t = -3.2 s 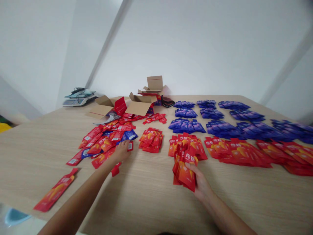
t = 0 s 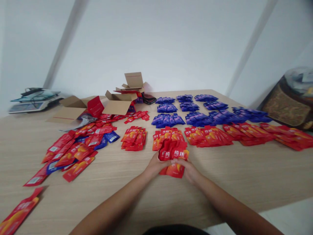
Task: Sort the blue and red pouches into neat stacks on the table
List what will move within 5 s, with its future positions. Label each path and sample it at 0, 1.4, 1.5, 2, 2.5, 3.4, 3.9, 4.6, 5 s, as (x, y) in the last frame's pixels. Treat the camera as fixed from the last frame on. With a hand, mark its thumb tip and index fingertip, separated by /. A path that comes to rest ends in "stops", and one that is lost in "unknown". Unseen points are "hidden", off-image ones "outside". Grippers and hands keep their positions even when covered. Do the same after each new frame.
stack of red pouches: (174, 159) (173, 156) (173, 157) (175, 159) (175, 158) (165, 170) (138, 174) (131, 176) (129, 173)
left hand: (176, 161)/(173, 149) (162, 146)/(164, 143) (163, 145)/(165, 142) (168, 147)/(166, 141) (176, 152)/(170, 141) (166, 182)/(160, 155) (135, 161)/(136, 159) (140, 192)/(130, 165) (133, 186)/(126, 164)
right hand: (174, 160)/(173, 156) (181, 159)/(179, 150) (181, 160)/(179, 151) (184, 164)/(181, 153) (181, 161)/(179, 151) (164, 179)/(168, 152) (137, 167)/(138, 155) (136, 167)/(140, 156) (133, 173)/(138, 159)

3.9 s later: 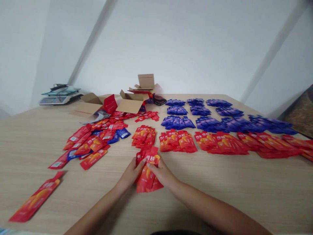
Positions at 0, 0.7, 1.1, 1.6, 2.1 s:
stack of red pouches: (148, 171) (141, 171) (139, 169) (138, 170) (143, 173)
left hand: (146, 158)/(146, 156) (148, 189)/(141, 161) (142, 182)/(137, 159) (141, 188)/(139, 162) (141, 173)/(136, 163)
right hand: (148, 163)/(149, 153) (146, 164)/(150, 154) (143, 169)/(148, 157) (143, 179)/(146, 164) (145, 177)/(153, 159)

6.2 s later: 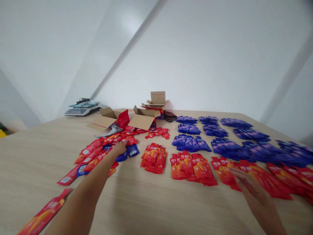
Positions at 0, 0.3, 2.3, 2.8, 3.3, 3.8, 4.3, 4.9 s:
small bunch of red pouches: (128, 141) (127, 140) outside outside outside outside outside outside
left hand: (126, 148)/(127, 141) (124, 145)/(125, 142) outside outside outside outside outside outside
right hand: (237, 182)/(232, 173) (233, 181)/(228, 174) outside unknown

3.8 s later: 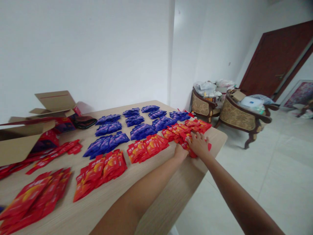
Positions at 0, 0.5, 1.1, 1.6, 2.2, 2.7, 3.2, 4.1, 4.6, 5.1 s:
bunch of red pouches: (56, 154) (56, 154) (56, 154) (56, 154) (56, 154) (56, 154) (56, 156) (56, 159) (38, 169) (17, 181)
red pouch: hidden hidden hidden hidden hidden hidden hidden (69, 155) (63, 156) (57, 157)
open red cardboard box: (22, 142) (22, 142) (22, 142) (22, 142) (22, 142) (22, 142) (22, 142) (22, 142) (22, 142) outside
left hand: (191, 153)/(189, 143) (189, 157)/(183, 149) (192, 159)/(193, 153) (189, 157)/(191, 152) (190, 154)/(191, 151) (192, 155)/(191, 150) (169, 158)/(171, 151) (56, 165)/(48, 158) unknown
right hand: (188, 138)/(193, 133) (193, 142)/(196, 134) (195, 141)/(192, 134) (190, 152)/(184, 144) (214, 139)/(212, 135) (209, 137)/(206, 138) (210, 138)/(211, 135) (114, 165)/(112, 158) (119, 167)/(116, 162) (119, 166)/(117, 161)

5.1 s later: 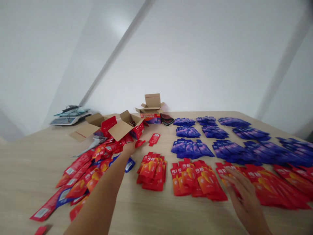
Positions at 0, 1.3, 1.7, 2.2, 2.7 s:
bunch of red pouches: (137, 144) outside outside outside outside
left hand: (136, 147)/(136, 143) outside/(202, 225) (200, 224)/(201, 215) (204, 213)/(211, 216) (203, 210)/(199, 196)
right hand: (227, 186)/(222, 177) outside/(195, 204) outside outside outside/(211, 224)

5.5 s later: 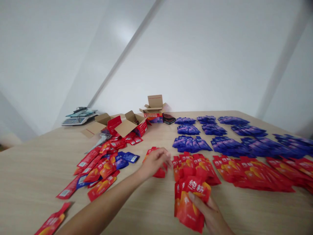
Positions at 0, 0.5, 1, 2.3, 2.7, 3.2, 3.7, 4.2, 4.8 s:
bunch of red pouches: (192, 200) (193, 201) (193, 202) (198, 201) (200, 208) (196, 194) (225, 198) (206, 209) (207, 211)
red pouch: (135, 140) (135, 140) (135, 140) (138, 140) (135, 144) (158, 150) (199, 179) hidden hidden
left hand: (167, 152)/(167, 157) (134, 140)/(133, 139) (130, 147)/(130, 148) (138, 143)/(139, 141) (135, 145)/(137, 144) (148, 155)/(148, 152) (195, 207)/(197, 181) (213, 229)/(204, 187) outside/(204, 189)

